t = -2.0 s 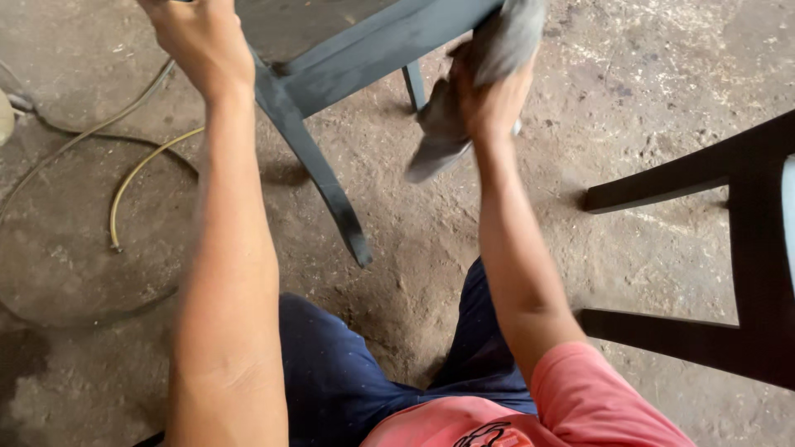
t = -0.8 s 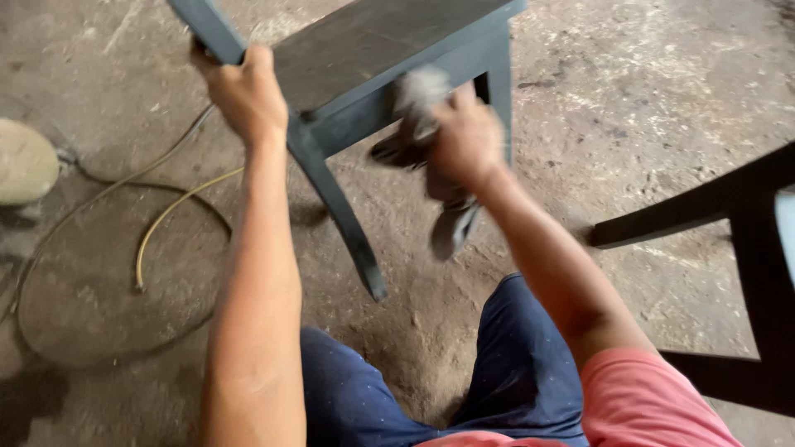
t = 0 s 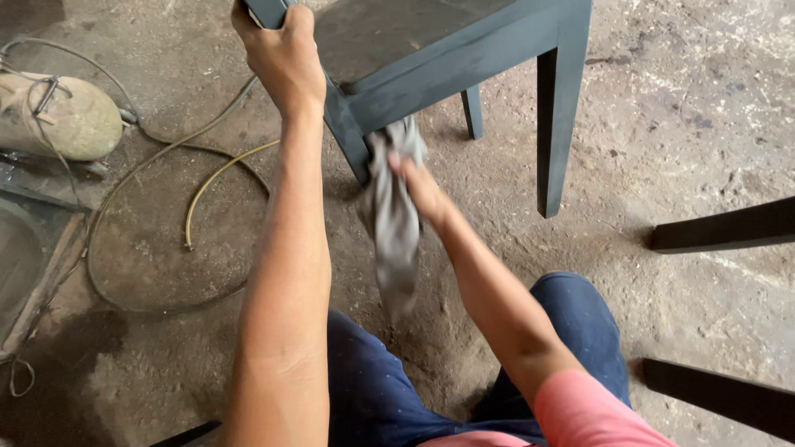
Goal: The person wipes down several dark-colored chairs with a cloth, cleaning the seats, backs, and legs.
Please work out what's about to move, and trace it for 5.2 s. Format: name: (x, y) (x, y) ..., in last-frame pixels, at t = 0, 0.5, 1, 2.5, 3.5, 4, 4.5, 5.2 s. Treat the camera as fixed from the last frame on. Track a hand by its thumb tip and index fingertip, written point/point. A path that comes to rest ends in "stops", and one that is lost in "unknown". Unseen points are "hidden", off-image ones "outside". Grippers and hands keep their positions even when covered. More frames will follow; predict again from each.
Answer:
dark gray wooden chair: (404, 50) (401, 38) (407, 37) hidden (410, 82) (472, 27) (462, 32) (416, 57)
gray cloth: (393, 205) (483, 163) (371, 149) (542, 213) (509, 144) (747, 37) (518, 169) (576, 43)
left hand: (293, 4)/outside (305, 8)/outside (313, 8)/outside unknown
right hand: (391, 167)/(383, 162) (473, 148)/(483, 124) (367, 154)/(383, 143) (559, 232)/(563, 211) (500, 141)/(544, 90) (714, 50)/outside (516, 126)/(570, 102) (539, 42)/(559, 21)

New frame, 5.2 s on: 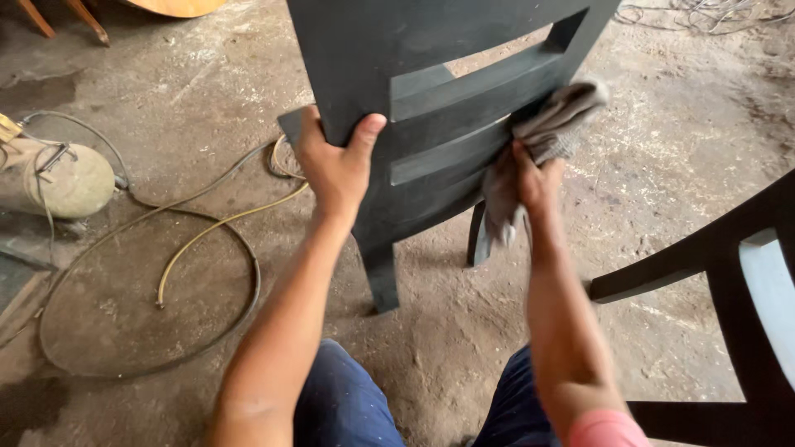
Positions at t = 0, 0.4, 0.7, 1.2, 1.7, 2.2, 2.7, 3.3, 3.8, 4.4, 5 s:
dark gray wooden chair: (429, 137) (422, 145) (430, 148) (422, 147) (416, 132) (423, 162) (406, 164) (406, 168) (411, 177) (397, 151) (412, 138)
gray cloth: (534, 143) (466, 173) (518, 154) (492, 202) (399, 251) (491, 219) (493, 220) (513, 236) (532, 230) (524, 147) (495, 185)
left hand: (380, 114)/(339, 113) (377, 121)/(348, 121) (379, 120)/(349, 118) (367, 123)/(339, 120) (342, 124)/(293, 99) (345, 170)/(303, 160) (320, 178)/(300, 176) (289, 186)/(276, 173) (301, 189)/(284, 177) (319, 173)/(296, 175) (339, 152)/(318, 150)
right hand: (508, 141)/(521, 128) (448, 161)/(449, 152) (504, 150)/(506, 142) (462, 164)/(485, 152) (402, 253)/(413, 195) (483, 215)/(504, 183) (504, 220)/(508, 183) (506, 236)/(526, 234) (516, 233)/(530, 235) (507, 168)/(528, 144) (502, 203)/(505, 178)

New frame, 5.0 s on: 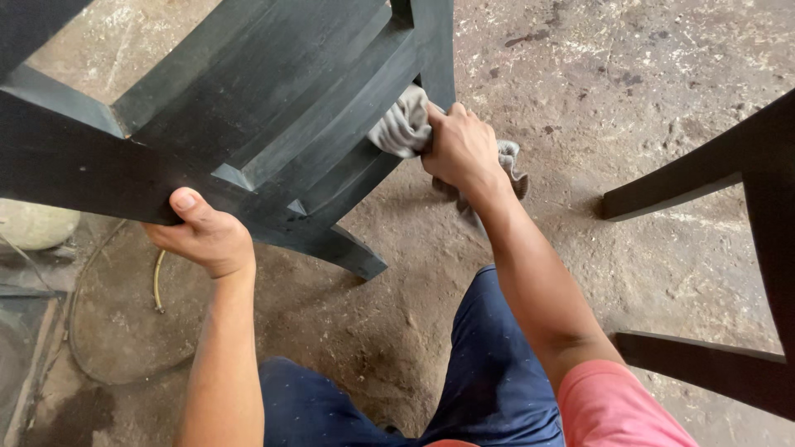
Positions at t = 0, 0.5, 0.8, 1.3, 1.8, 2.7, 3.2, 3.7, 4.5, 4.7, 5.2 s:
dark gray wooden chair: (280, 124) (265, 145) (259, 155) (241, 132) (233, 136) (218, 151) (224, 161) (217, 159) (155, 174) (129, 76) (175, 164)
gray cloth: (416, 130) (371, 229) (361, 173) (325, 238) (336, 238) (292, 254) (297, 222) (360, 185) (190, 312) outside (256, 237)
left hand: (178, 196)/(170, 183) (170, 197)/(158, 182) (173, 199)/(161, 182) (185, 191)/(159, 171) (206, 181)/(153, 163) (151, 204)/(141, 162) (146, 211)/(143, 169) (202, 200)/(149, 188) (187, 331)/(177, 292) outside (291, 238)/(244, 230)
right hand: (429, 151)/(427, 118) (388, 182)/(394, 177) (380, 190)/(394, 189) (315, 244)/(323, 214) (325, 240)/(336, 221) (292, 236)/(292, 210) (304, 237)/(308, 212) (349, 171)/(358, 152) (252, 316)/(202, 278) (129, 139)/(111, 69) (159, 154)/(170, 50)

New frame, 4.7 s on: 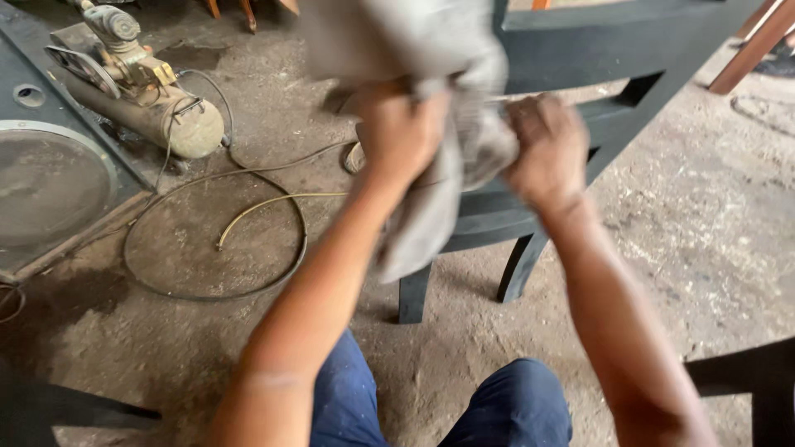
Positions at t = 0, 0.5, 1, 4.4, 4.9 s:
dark gray wooden chair: (522, 112) (468, 159) (439, 167) hidden (522, 200)
gray cloth: (429, 106) (396, 242) (345, 201) (380, 237) (374, 187)
left hand: (423, 90)/(419, 111) (417, 259)/(395, 232) (351, 219)/(352, 215) (407, 250)/(402, 248) (403, 208)/(393, 211)
right hand: (488, 133)/(510, 105) (484, 148)/(510, 114) (514, 120)/(541, 135) unknown

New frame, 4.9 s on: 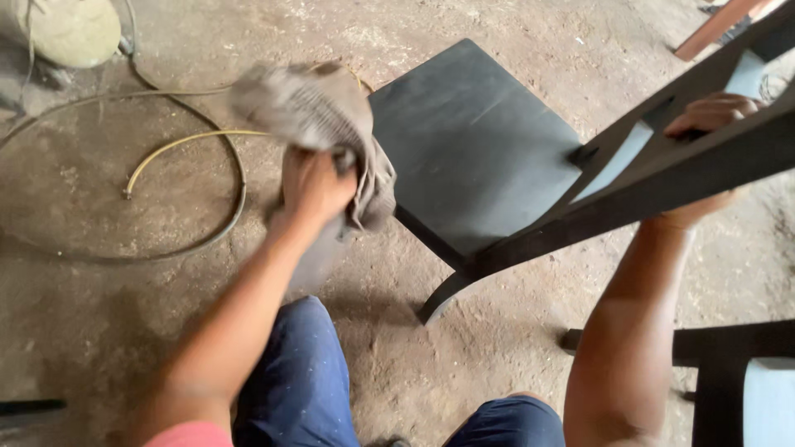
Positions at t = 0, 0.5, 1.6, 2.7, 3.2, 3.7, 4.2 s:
dark gray wooden chair: (528, 180) (544, 168) (539, 150) (519, 97) (430, 81) (408, 84) (395, 88)
gray cloth: (325, 137) (503, 163) (455, 234) (748, 81) outside outside (571, 153)
left hand: (364, 166)/(349, 168) (517, 188)/(506, 155) (462, 237)/(452, 220) outside outside outside (315, 124)/(227, 75)
right hand: (701, 159)/(678, 134) (728, 130)/(683, 129) (676, 174)/(689, 129) (641, 66)/(768, 38) outside outside (607, 87)/(628, 71)

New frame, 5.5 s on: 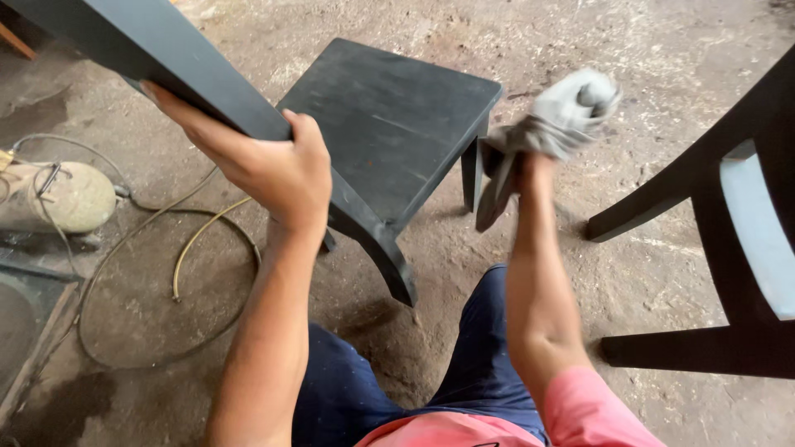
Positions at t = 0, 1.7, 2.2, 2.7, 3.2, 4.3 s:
dark gray wooden chair: (348, 155) (308, 139) (304, 166) (239, 202) (243, 184) (259, 200)
gray cloth: (544, 130) (405, 148) (409, 162) (381, 148) (290, 221) (257, 136)
left hand: (275, 124)/(166, 101) (106, 10)/outside (187, 97)/(45, 57) (105, 206)/(33, 160) (95, 196)/(40, 162) (189, 231)/(156, 218)
right hand: (516, 121)/(528, 120) (361, 175)/(360, 151) (421, 124)/(406, 107) (380, 206)/(356, 190) (315, 303)/(262, 263) (234, 160)/(199, 139)

